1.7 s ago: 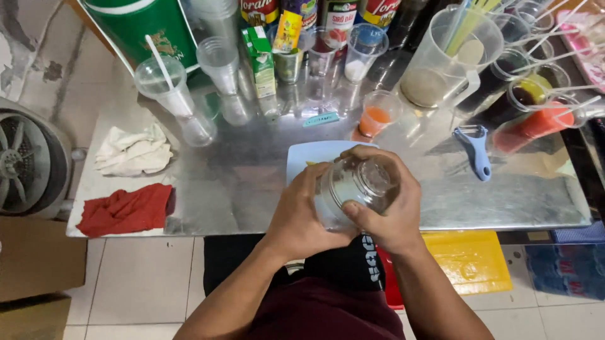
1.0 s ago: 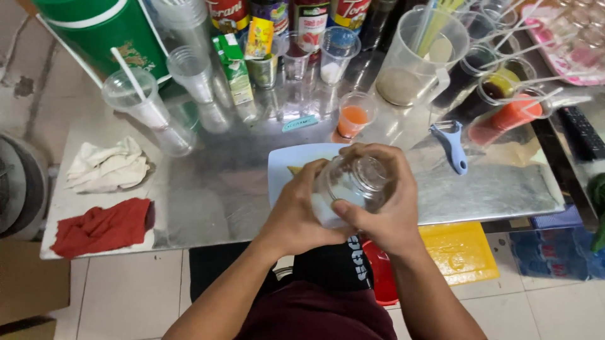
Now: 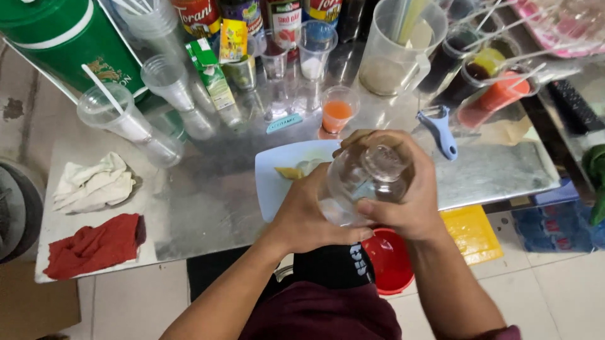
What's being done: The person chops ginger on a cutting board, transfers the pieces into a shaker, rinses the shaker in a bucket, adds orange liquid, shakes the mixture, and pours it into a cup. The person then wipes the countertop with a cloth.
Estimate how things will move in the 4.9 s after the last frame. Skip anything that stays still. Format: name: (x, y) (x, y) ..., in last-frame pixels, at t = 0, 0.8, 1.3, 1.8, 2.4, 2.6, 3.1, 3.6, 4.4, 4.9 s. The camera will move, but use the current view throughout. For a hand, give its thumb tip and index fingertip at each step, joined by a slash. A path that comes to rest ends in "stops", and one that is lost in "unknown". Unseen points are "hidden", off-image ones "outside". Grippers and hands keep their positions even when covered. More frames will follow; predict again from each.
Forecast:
clear plastic shaker body with measuring marks: (348, 195) (349, 168) (343, 213) (335, 177) (343, 229) (357, 233) (386, 288) (407, 265) (385, 265) (377, 257)
clear domed shaker lid: (377, 168) (394, 125) (387, 148) (379, 122) (438, 139) (444, 162) (518, 326) (515, 329) (410, 280) (394, 272)
left hand: (367, 235)/(353, 175) (362, 213)/(335, 143) (325, 252)/(374, 205) (344, 220)/(347, 153) (329, 257)/(371, 206) (345, 273)/(378, 211) (374, 307)/(410, 269) (408, 293)/(415, 251) (398, 277)/(394, 248) (379, 267)/(385, 252)
right hand: (349, 208)/(363, 140) (375, 133)/(390, 96) (404, 191)/(365, 116) (368, 145)/(367, 96) (491, 131)/(433, 102) (489, 164)/(440, 139) outside/(521, 296) outside/(526, 339) (403, 274)/(413, 283) (387, 274)/(397, 264)

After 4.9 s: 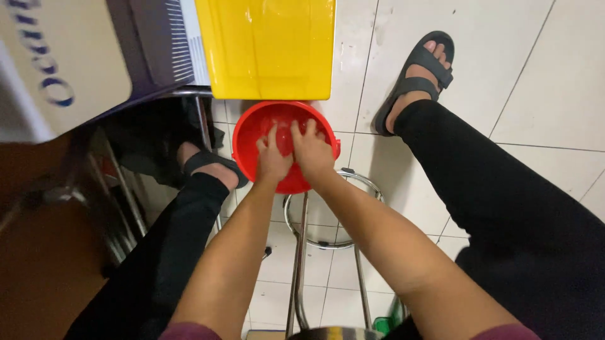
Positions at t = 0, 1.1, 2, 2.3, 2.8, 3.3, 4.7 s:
clear plastic shaker body with measuring marks: (277, 149) (256, 170) (278, 143) (279, 143) (273, 143) (261, 173) (251, 187)
clear domed shaker lid: (304, 137) (297, 137) (301, 134) (302, 150) (293, 168) (291, 154) (292, 160)
left hand: (292, 154)/(276, 126) (278, 181)/(253, 145) (293, 149)/(283, 120) (294, 141)/(269, 118) (302, 138)/(276, 127) (277, 174)/(252, 157) (259, 193)/(236, 178)
right hand: (303, 154)/(295, 123) (301, 144)/(314, 132) (291, 141)/(302, 122) (297, 162)/(303, 140) (289, 188)/(299, 160) (295, 170)/(301, 141) (288, 180)/(295, 141)

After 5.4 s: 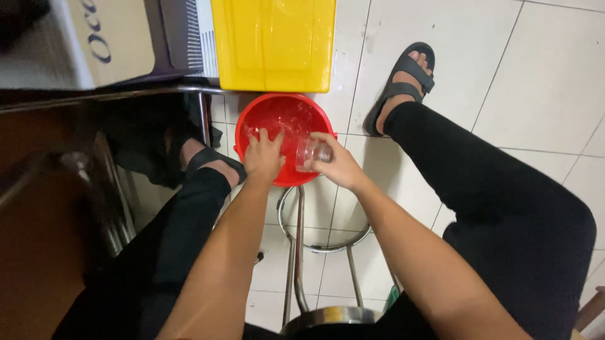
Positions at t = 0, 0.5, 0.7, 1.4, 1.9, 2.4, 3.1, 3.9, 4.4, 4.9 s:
clear plastic shaker body with measuring marks: (265, 140) (280, 128) (280, 125) (251, 180) (278, 226) (285, 232) (290, 241) (281, 239) (277, 228) (280, 227)
clear domed shaker lid: (312, 154) (312, 145) (311, 147) (317, 173) (295, 206) (286, 183) (291, 188) (276, 200) (266, 189) (272, 190)
left hand: (283, 158)/(282, 132) (292, 134)/(281, 112) (291, 133)/(279, 113) (257, 192)/(225, 171) (274, 235)/(261, 215) (299, 242)/(267, 193) (298, 262)/(268, 203) (288, 237)/(253, 195) (284, 225)/(246, 191) (292, 224)/(254, 191)
right hand: (301, 165)/(310, 133) (301, 154)/(308, 127) (301, 155)/(307, 127) (302, 182)/(318, 148) (289, 207)/(290, 187) (277, 182)/(287, 166) (288, 184)/(288, 175) (302, 158)/(310, 152) (312, 153)/(307, 169) (288, 176)/(287, 172)

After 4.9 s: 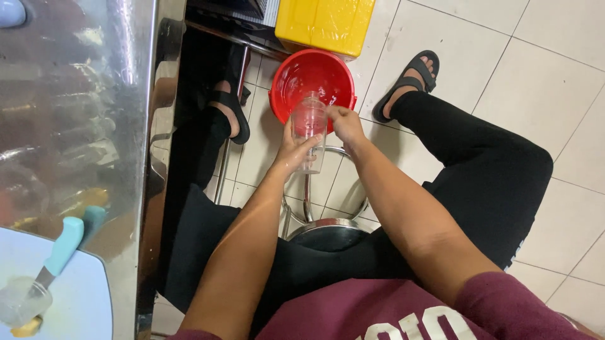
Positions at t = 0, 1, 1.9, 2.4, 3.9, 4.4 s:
clear plastic shaker body with measuring marks: (308, 143) (317, 150) (322, 150) (324, 151) (314, 153) (320, 149)
clear domed shaker lid: (310, 109) (325, 109) (329, 106) (330, 109) (338, 101) (329, 100)
left hand: (323, 133)/(290, 114) (321, 140)/(323, 135) (337, 151)/(317, 120) (338, 149)/(309, 124) (329, 158)/(308, 136) (333, 153)/(308, 129)
right hand: (319, 109)/(317, 109) (328, 105)/(315, 106) (321, 108)/(317, 97) (324, 100)/(319, 101) (343, 77)/(345, 85) (327, 93)/(325, 101)

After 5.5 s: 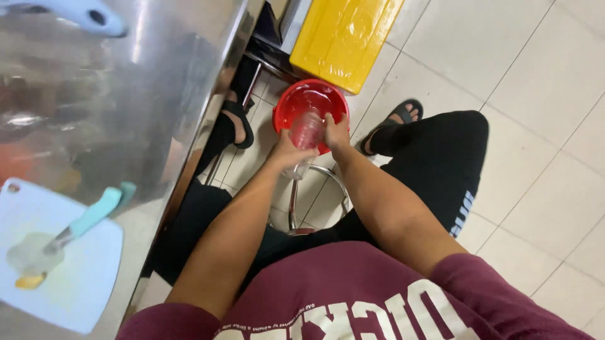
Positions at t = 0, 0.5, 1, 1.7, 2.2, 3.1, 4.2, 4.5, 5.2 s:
clear plastic shaker body with measuring marks: (302, 151) (281, 170) outside outside outside outside outside outside outside
clear domed shaker lid: (311, 123) (291, 142) outside outside outside (8, 214) outside stops
left hand: (317, 154)/(294, 138) (304, 205)/(268, 152) outside outside outside outside outside outside outside
right hand: (325, 113)/(340, 113) (294, 107)/(327, 101) (291, 56)/(309, 59) outside outside (36, 196)/outside outside outside outside

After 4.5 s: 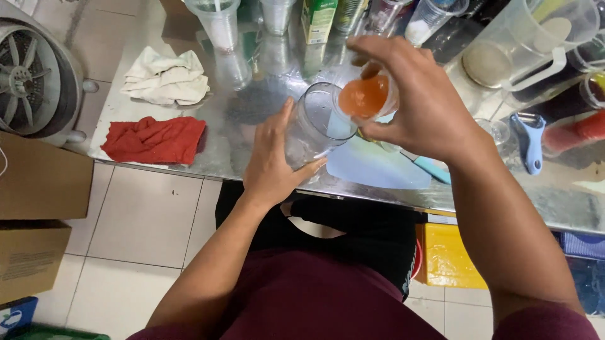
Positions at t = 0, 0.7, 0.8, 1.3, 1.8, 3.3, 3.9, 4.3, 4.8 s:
small clear plastic juice cup: (369, 94) (352, 95) (352, 94) (353, 85) (363, 97) (380, 96) (391, 81) (388, 77) (425, 49)
right hand: (361, 123)/(350, 43) (357, 117)/(329, 60) (361, 110)/(331, 65) (342, 80)/(298, 94) (349, 87)/(330, 85) (355, 106)/(368, 66) (349, 125)/(371, 51) (361, 111)/(385, 44) (404, 54)/(438, 22)

